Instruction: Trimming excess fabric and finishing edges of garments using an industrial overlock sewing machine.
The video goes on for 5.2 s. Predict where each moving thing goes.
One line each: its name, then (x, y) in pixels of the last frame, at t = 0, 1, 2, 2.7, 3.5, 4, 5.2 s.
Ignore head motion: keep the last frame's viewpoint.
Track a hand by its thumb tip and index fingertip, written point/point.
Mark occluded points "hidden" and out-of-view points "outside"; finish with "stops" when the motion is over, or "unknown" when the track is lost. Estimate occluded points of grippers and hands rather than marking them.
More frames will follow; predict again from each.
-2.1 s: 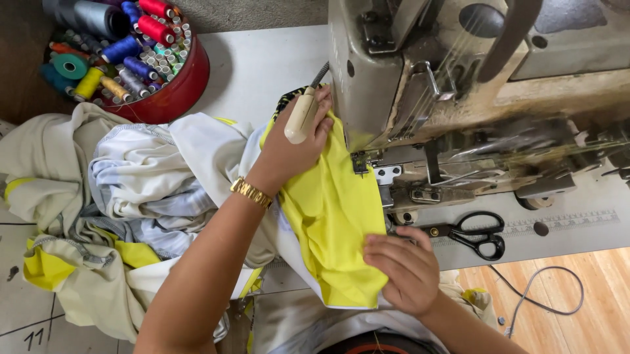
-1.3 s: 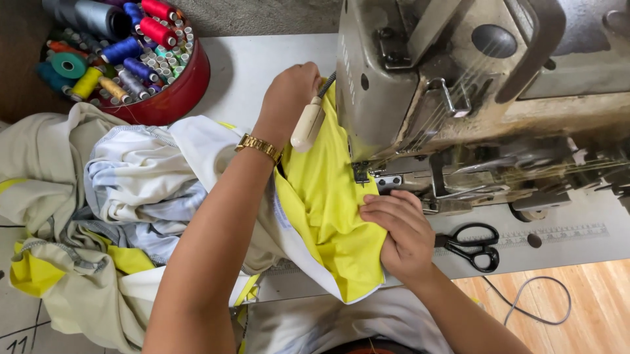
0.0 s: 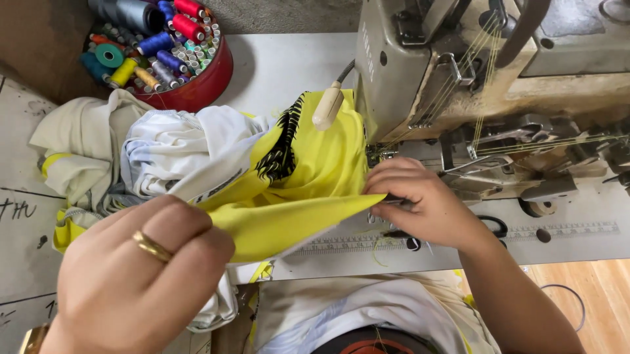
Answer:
yellow and white jersey with black leaf print: (305, 182) (307, 151) (340, 149) (318, 161) (320, 171) (331, 181) (335, 149)
left hand: (215, 230)/(218, 242) (361, 196)/(370, 178) (327, 166)/(333, 167) (294, 205)/(292, 193) (241, 221)/(251, 223) (332, 295)/(329, 302) (345, 182)/(347, 181)
right hand: (370, 211)/(361, 198) (412, 218)/(398, 207) (391, 226)/(383, 224) (381, 188)/(371, 185) (369, 199)/(374, 190) (379, 243)/(366, 240) (401, 239)/(386, 234)

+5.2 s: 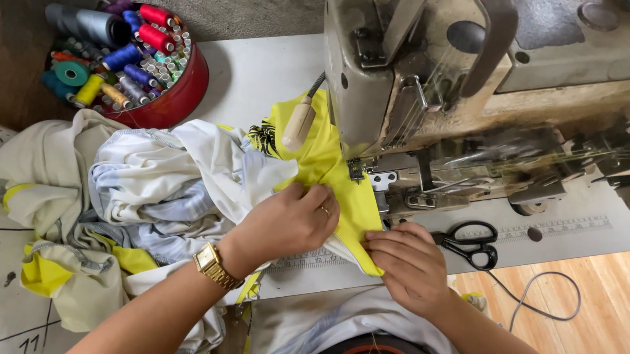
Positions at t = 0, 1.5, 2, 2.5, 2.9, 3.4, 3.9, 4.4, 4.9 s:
yellow and white jersey with black leaf print: (310, 169) (262, 199) (268, 234) (276, 237) (303, 208) (300, 176) (301, 153) (295, 167) (276, 182)
right hand: (383, 265)/(369, 258) (358, 224)/(352, 218) (357, 290)/(337, 277) (372, 293)/(344, 285) (395, 332)/(374, 322) (384, 268)/(369, 262) (370, 229)/(363, 222) (362, 199)/(355, 196) (364, 197)/(353, 194)

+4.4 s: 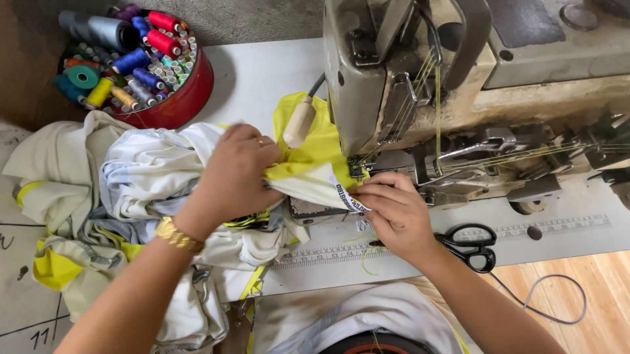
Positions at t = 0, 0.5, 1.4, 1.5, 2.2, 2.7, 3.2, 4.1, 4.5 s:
yellow and white jersey with black leaf print: (295, 172) (277, 187) (236, 238) (236, 232) (296, 209) (305, 202) (306, 183) (290, 180) (266, 207)
left hand: (279, 189)/(277, 169) (173, 192)/(179, 192) unknown
right hand: (360, 203)/(354, 200) (362, 202)/(352, 199) (322, 262)/(309, 261) (318, 277)/(314, 270) (409, 353)/(379, 323) (386, 325)/(373, 322) (381, 284)/(368, 279) (355, 219)/(352, 219) (351, 232)/(350, 225)

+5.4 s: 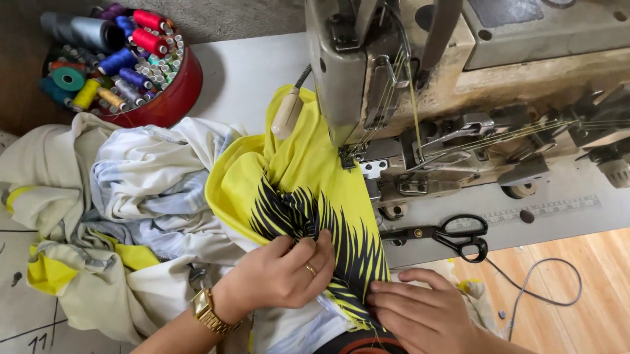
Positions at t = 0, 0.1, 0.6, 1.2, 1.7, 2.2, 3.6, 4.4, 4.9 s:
yellow and white jersey with black leaf print: (295, 197) (295, 196) (298, 172) (301, 141) (279, 171) (288, 178) (297, 168) (292, 172) (289, 171)
black tailor's scissors: (438, 232) (438, 232) (438, 232) (438, 232) (438, 232) (438, 232) (448, 234) (463, 204) (450, 200)
left hand: (327, 257)/(323, 248) (323, 253)/(324, 240) (316, 202)/(319, 199) (308, 158)/(310, 163) (279, 238)/(275, 226) (337, 218)/(335, 224) (369, 198)/(350, 213) (349, 210)/(351, 217) (347, 205)/(350, 216)
right hand: (383, 322)/(372, 315) (383, 316)/(370, 307) (375, 260)/(365, 256) (357, 210)/(352, 205) (345, 209)/(343, 202) (390, 288)/(378, 278) (390, 244)/(392, 226) (403, 216)/(400, 208) (376, 205)/(381, 195)

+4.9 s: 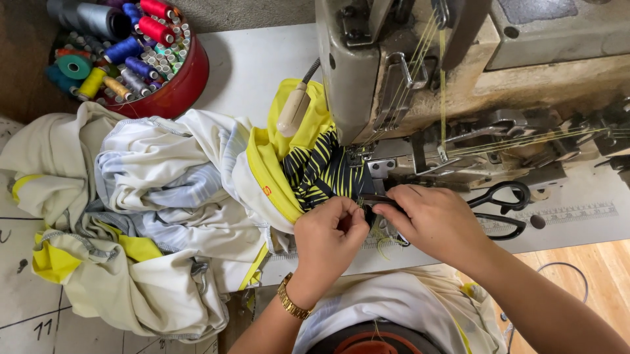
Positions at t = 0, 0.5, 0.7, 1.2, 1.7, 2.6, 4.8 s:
yellow and white jersey with black leaf print: (295, 172) (299, 179) (300, 183) (302, 188) (299, 177) (290, 149) (273, 157)
black tailor's scissors: (463, 208) (473, 229) (457, 228) (449, 224) stops
left hand: (354, 209)/(357, 221) (386, 294)/(383, 280) (351, 253)/(361, 237) (380, 269)/(378, 264) (332, 223)/(336, 213) (322, 166)/(335, 170) (309, 140)/(318, 146)
right hand: (383, 209)/(389, 199) (398, 240)/(416, 238) (391, 251)/(410, 244) (389, 260)/(375, 247) (390, 260)/(376, 255) (373, 198)/(363, 196) unknown

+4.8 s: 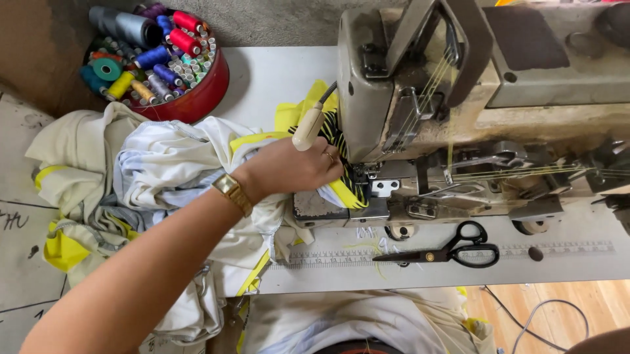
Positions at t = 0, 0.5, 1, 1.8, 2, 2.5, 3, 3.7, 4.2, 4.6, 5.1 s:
yellow and white jersey with black leaf print: (285, 172) (282, 172) (272, 168) (275, 204) (277, 212) (279, 209) (280, 211) (277, 220) (289, 223) stops
black tailor's scissors: (445, 254) (445, 254) (445, 254) (450, 262) (446, 277) (373, 295) (381, 303) (378, 279) (400, 286) (396, 269) (398, 281)
left hand: (321, 159)/(329, 165) (324, 134)/(340, 144) (277, 113)/(286, 118) (307, 243)/(308, 227) (293, 247)/(301, 226) (296, 259)/(301, 237) (302, 269)/(306, 248) (266, 275)/(285, 252) (298, 265)/(318, 248) (291, 251)/(313, 241) (276, 246)/(308, 228)

